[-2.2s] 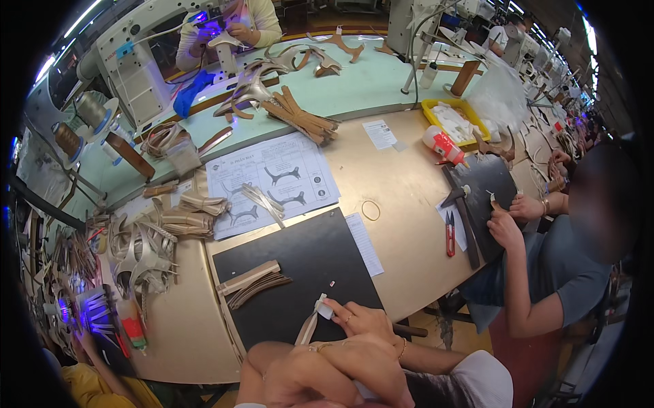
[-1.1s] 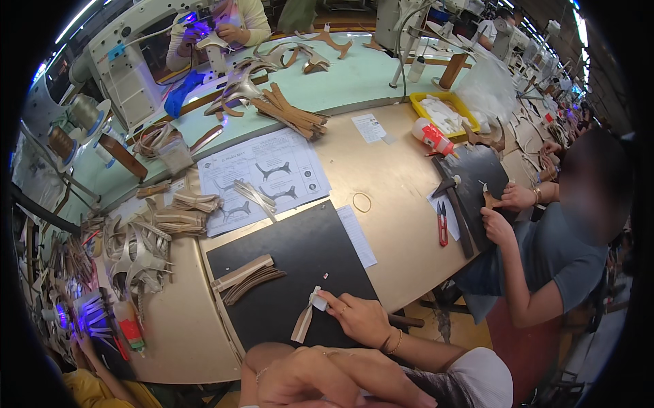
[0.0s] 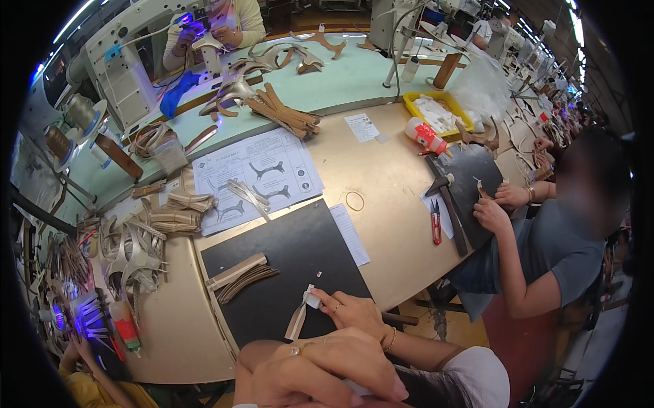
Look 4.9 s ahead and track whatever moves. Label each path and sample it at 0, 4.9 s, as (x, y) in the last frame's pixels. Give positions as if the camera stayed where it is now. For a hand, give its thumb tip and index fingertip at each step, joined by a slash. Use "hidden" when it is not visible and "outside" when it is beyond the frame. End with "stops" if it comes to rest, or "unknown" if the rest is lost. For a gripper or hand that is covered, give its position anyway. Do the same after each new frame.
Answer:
wooden-handled hammer: (358, 311) (352, 243)

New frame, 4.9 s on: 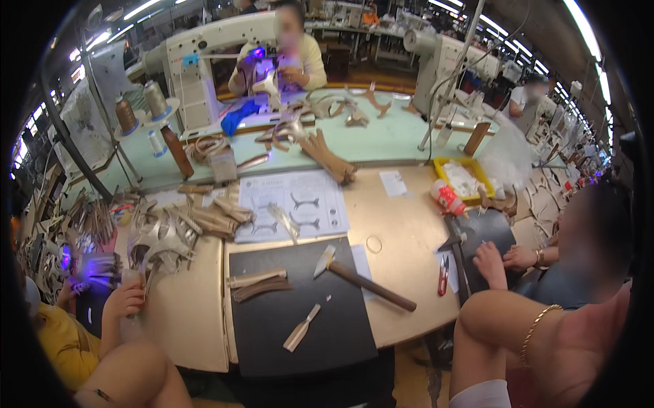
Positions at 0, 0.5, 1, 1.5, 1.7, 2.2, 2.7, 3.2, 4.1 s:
wooden-handled hammer: (363, 283) (363, 283) (363, 283) (365, 283) (365, 283) (366, 283) (373, 304) (368, 333) (356, 330)
beige leather strap: (302, 327) (302, 327) (302, 327) (302, 327) (302, 327) (302, 327) (302, 327) (301, 324) (315, 320)

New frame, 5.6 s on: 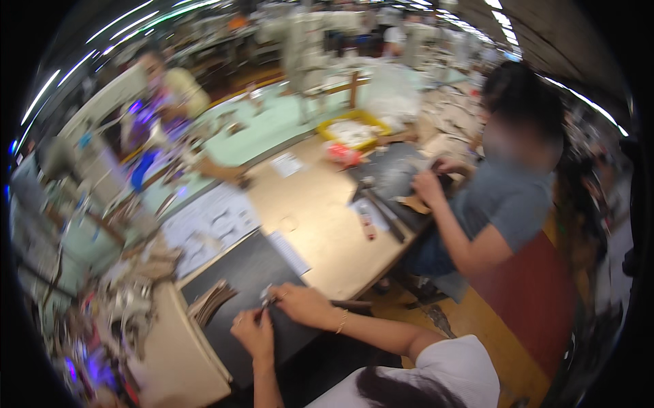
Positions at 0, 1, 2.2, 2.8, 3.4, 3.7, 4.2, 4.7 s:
beige leather strap: (260, 311) (246, 306) (249, 304) stops

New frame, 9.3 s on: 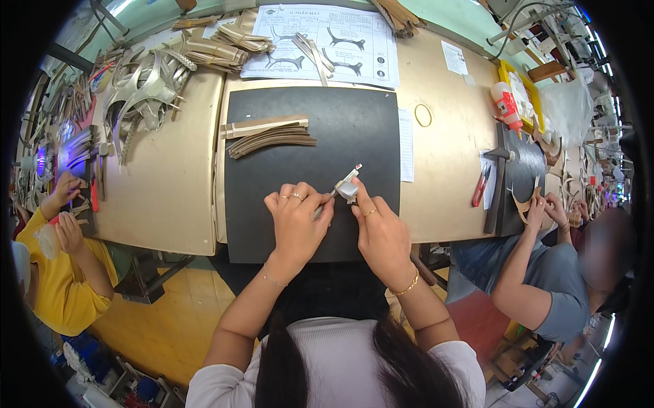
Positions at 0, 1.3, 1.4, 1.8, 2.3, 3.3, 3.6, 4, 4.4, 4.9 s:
wooden-handled hammer: (389, 232) (389, 230) (391, 234) (383, 234) (398, 223) (401, 224) (397, 227) (391, 229) (397, 231) (390, 228)
right hand: (353, 211)/(354, 178) (355, 211)/(353, 178) (352, 214)/(355, 179) (348, 216)/(344, 185) (362, 200)/(367, 166) (361, 199)/(365, 164) (355, 204)/(356, 171) (354, 207)/(354, 175) (356, 209)/(360, 174) (353, 209)/(349, 173)

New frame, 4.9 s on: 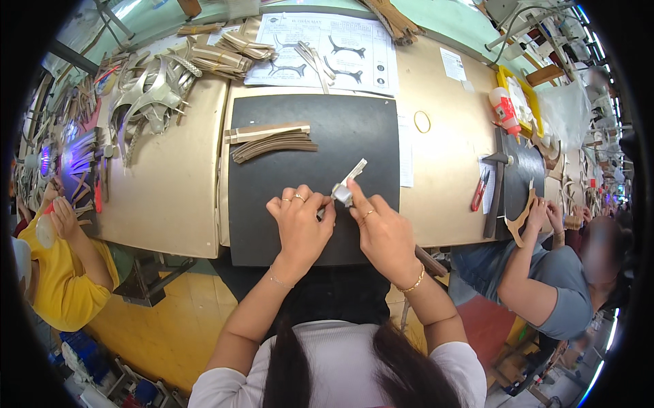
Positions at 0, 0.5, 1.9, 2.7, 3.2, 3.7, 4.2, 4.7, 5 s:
wooden-handled hammer: (389, 232) (385, 234) (381, 241) (381, 246) (377, 242) stops
left hand: (330, 202)/(326, 204) (326, 208)/(324, 206) (321, 211)/(317, 213) (320, 217)/(315, 216) (318, 221)/(316, 217) (314, 230)/(319, 216) stops
right hand: (354, 213)/(350, 178) (352, 214)/(348, 182) (343, 224)/(337, 190) (343, 225)/(340, 188) (339, 226)/(333, 194) (339, 227)/(333, 195) (341, 226)/(334, 194) (341, 228)/(334, 194) (342, 232)/(336, 196)

